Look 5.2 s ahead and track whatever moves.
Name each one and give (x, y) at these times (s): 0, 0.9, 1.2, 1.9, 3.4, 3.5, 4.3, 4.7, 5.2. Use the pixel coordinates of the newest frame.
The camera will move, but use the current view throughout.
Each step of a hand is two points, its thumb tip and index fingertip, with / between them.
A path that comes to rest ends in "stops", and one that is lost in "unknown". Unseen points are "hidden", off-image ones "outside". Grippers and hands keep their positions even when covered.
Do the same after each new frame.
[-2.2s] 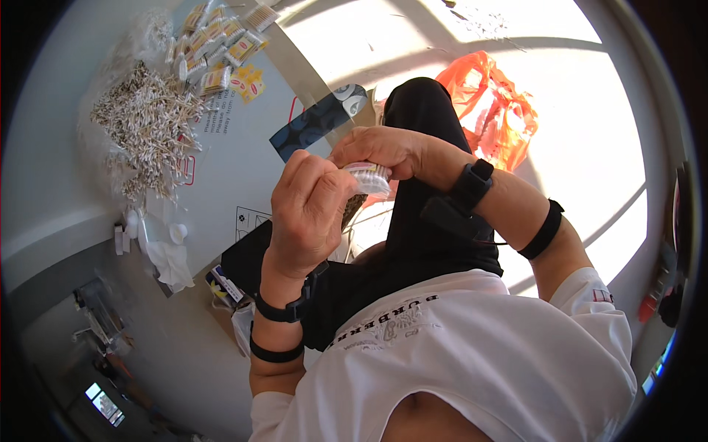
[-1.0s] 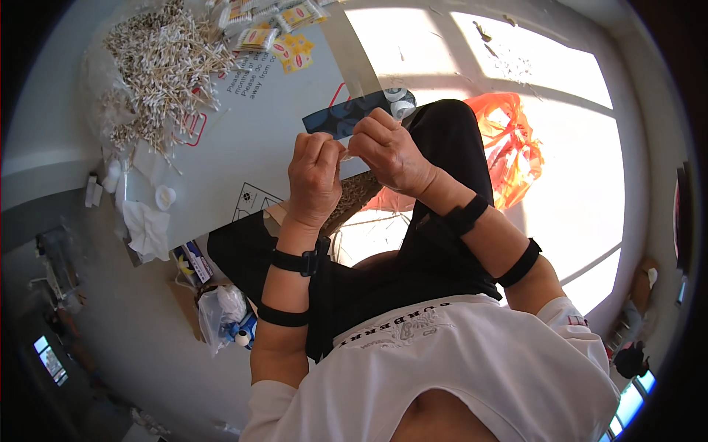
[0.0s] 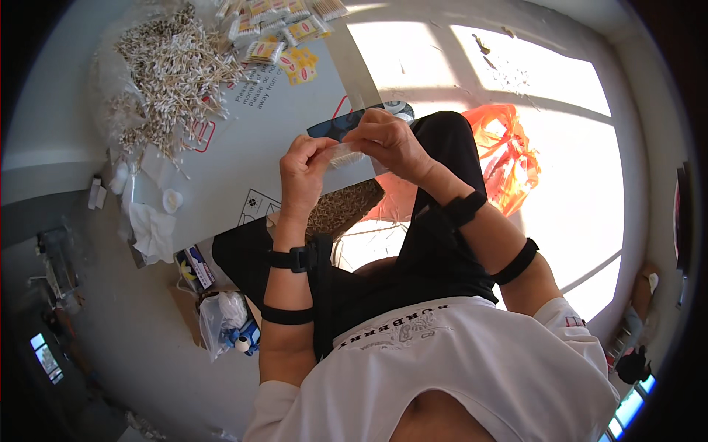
clear packet of cotton swabs with yellow label: (344, 156) (346, 157) (344, 155) (340, 157) (348, 157) (349, 157) (355, 165) (353, 163) (344, 160)
left hand: (333, 151)/(333, 146) (339, 153)/(338, 152) (325, 157)/(326, 152) (325, 160)/(326, 157) (344, 157)/(337, 159) (346, 158)/(338, 160) (346, 162)/(345, 161) (331, 168)/(331, 166) (344, 192)/(345, 172)
right hand: (354, 150)/(348, 140) (353, 151)/(358, 147) (354, 151)/(358, 145) (353, 150)/(359, 145) (357, 158)/(359, 152) (358, 159)/(360, 152) (363, 161)/(364, 156) (375, 158)/(376, 153) (372, 184)/(375, 178)

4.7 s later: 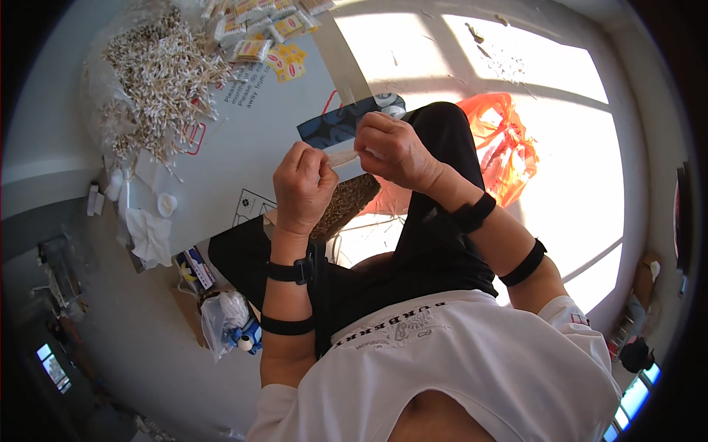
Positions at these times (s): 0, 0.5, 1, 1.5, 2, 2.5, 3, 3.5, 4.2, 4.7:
left hand: (323, 165)/(322, 164) (337, 189)/(337, 168) (354, 194)/(342, 153) (332, 160)/(315, 159) (347, 172)/(331, 148) (353, 172)/(336, 158) (354, 175)/(339, 160) (357, 175)/(344, 157) stops
right hand: (366, 153)/(367, 148) (366, 180)/(369, 174) (366, 178)/(371, 173) (342, 158)/(352, 146) (342, 172)/(339, 153) (344, 172)/(340, 155) (349, 173)/(341, 156) stops

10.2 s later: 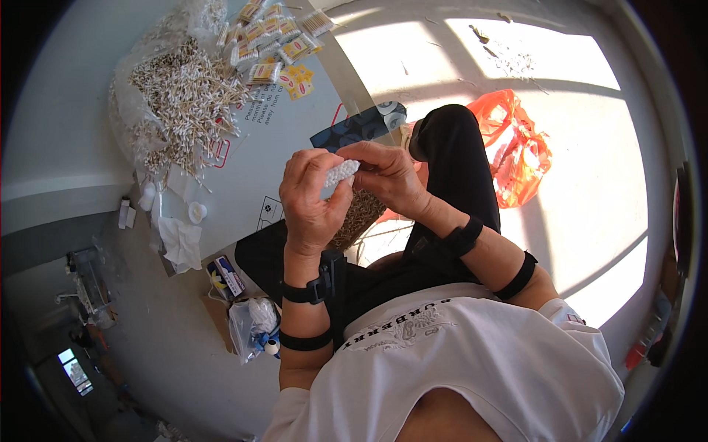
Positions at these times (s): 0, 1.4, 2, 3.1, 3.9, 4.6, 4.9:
clear packet of cotton swabs with yellow label: (341, 172) (337, 174) (338, 173) (343, 169) (341, 168) (322, 167) (335, 176)
left hand: (342, 180)/(337, 164) (353, 179)/(336, 162) (354, 178)/(335, 162) (337, 180)/(324, 180) (309, 160)/(311, 165) (327, 177)/(324, 164) (327, 188)/(319, 173)
right hand: (349, 182)/(337, 161) (348, 176)/(336, 160) (347, 174)/(337, 160) (351, 173)/(342, 158) (349, 173)/(344, 162) (375, 152)/(349, 144) (402, 174)/(337, 141)

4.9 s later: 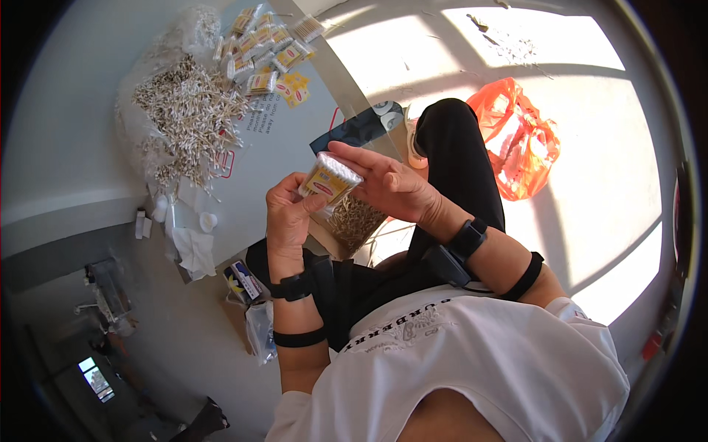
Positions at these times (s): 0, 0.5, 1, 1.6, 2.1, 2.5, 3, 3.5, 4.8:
clear packet of cotton swabs with yellow label: (330, 182) (332, 193) (338, 185) (323, 168) (316, 172) (332, 175) (331, 187) (334, 176) (342, 180)
left hand: (324, 194)/(317, 180) (325, 196)/(316, 169) (328, 192)/(324, 171) (300, 161)/(317, 162) (290, 160)/(320, 167) (295, 160)/(329, 158) (299, 160)/(328, 169) (291, 155)/(317, 159) (355, 187)/(328, 183)
right hand: (390, 178)/(330, 147) (335, 219)/(318, 180) (341, 212)/(329, 171) (368, 222)/(325, 164) (340, 203)/(331, 178) (336, 202)/(349, 194) (351, 178)/(345, 190) (363, 163)/(358, 178) (353, 147)/(334, 172)

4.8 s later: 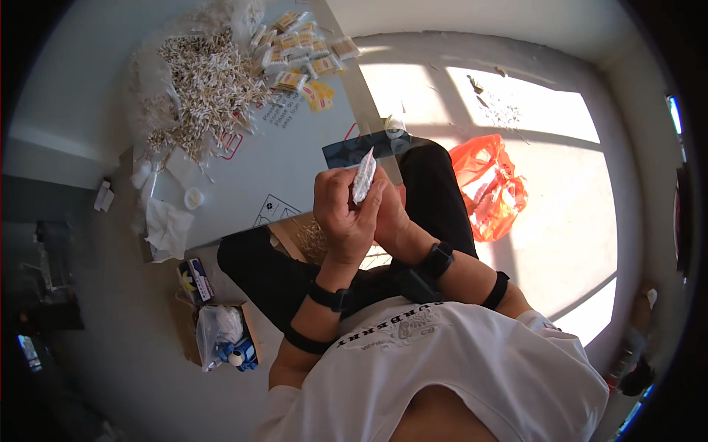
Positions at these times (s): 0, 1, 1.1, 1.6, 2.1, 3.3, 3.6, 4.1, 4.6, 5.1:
clear packet of cotton swabs with yellow label: (364, 178) (360, 180) (359, 181) (359, 180) (358, 181) (351, 173) (347, 170) (335, 168) (340, 160) (344, 170)
left hand: (381, 184)/(360, 174) (375, 173)/(357, 172) (373, 176)/(354, 175) (378, 170)/(355, 166) (372, 182)/(352, 177) (345, 159)/(339, 169) (362, 161)/(341, 171) (305, 157)/(320, 159) (301, 158)/(327, 155) (328, 164)/(334, 168)
right hand: (373, 156)/(354, 172) (375, 153)/(351, 174) (374, 152)/(347, 176) (374, 152)/(348, 173) (377, 151)/(355, 172) (371, 147)/(351, 163) (367, 143)/(354, 165) (379, 136)/(360, 162) (329, 163)/(346, 156) (348, 151)/(352, 164)

